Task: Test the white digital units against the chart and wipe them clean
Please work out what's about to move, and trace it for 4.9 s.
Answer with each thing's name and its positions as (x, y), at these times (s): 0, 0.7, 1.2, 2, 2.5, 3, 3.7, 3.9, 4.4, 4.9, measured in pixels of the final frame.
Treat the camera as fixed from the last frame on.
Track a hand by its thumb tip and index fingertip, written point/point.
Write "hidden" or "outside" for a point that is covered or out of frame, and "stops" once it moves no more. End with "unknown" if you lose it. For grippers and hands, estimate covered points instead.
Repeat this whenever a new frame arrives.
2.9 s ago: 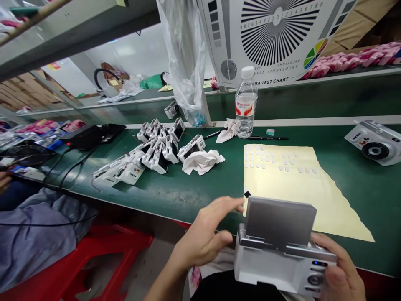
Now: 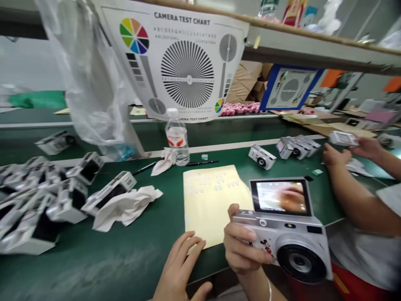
white flip-screen digital camera: (283, 244) (267, 233) (186, 262) (196, 255) (214, 211) hidden hidden hidden hidden hidden
left hand: (210, 279)/(206, 242) (200, 262)/(204, 239) (112, 249)/(151, 215) (71, 292)/(148, 220) (193, 241)/(175, 181) unknown
right hand: (251, 211)/(215, 207) (237, 205)/(216, 201) (205, 233)/(196, 226) (218, 221)/(206, 212) (249, 186)/(235, 176) unknown

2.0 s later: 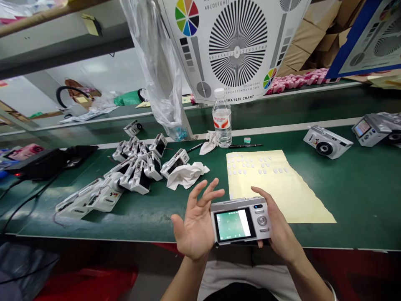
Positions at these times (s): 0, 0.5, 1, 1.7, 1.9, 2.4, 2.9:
white flip-screen digital camera: (242, 222) (270, 184) hidden hidden hidden hidden hidden
left hand: (169, 214)/(206, 184) (244, 207)/(233, 152) unknown
right hand: (265, 199)/(250, 189) (322, 163)/(297, 153) unknown

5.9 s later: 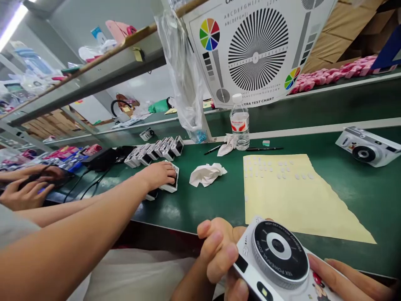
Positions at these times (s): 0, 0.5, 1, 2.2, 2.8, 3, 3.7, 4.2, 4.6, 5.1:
white flip-screen digital camera: hidden (282, 262) (296, 201) (271, 183) stops

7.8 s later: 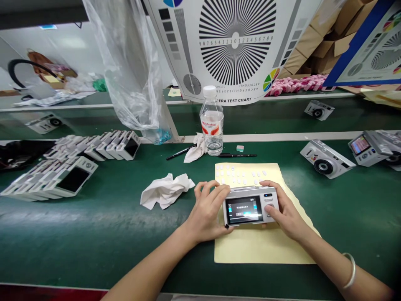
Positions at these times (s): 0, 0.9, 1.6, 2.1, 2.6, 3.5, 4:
white flip-screen digital camera: (251, 207) (248, 206) (247, 206) (247, 206) (245, 201) (252, 209) (247, 202)
left hand: (232, 218)/(233, 189) (228, 216)/(230, 187) (228, 217)/(230, 187) (228, 217)/(230, 188) (228, 219)/(223, 187) (232, 218)/(231, 191) (235, 222)/(223, 193)
right hand: (262, 203)/(261, 185) (267, 205)/(258, 184) (266, 206)/(257, 182) (266, 206)/(257, 183) (267, 212)/(258, 175) (276, 213)/(268, 187) (270, 209)/(260, 177)

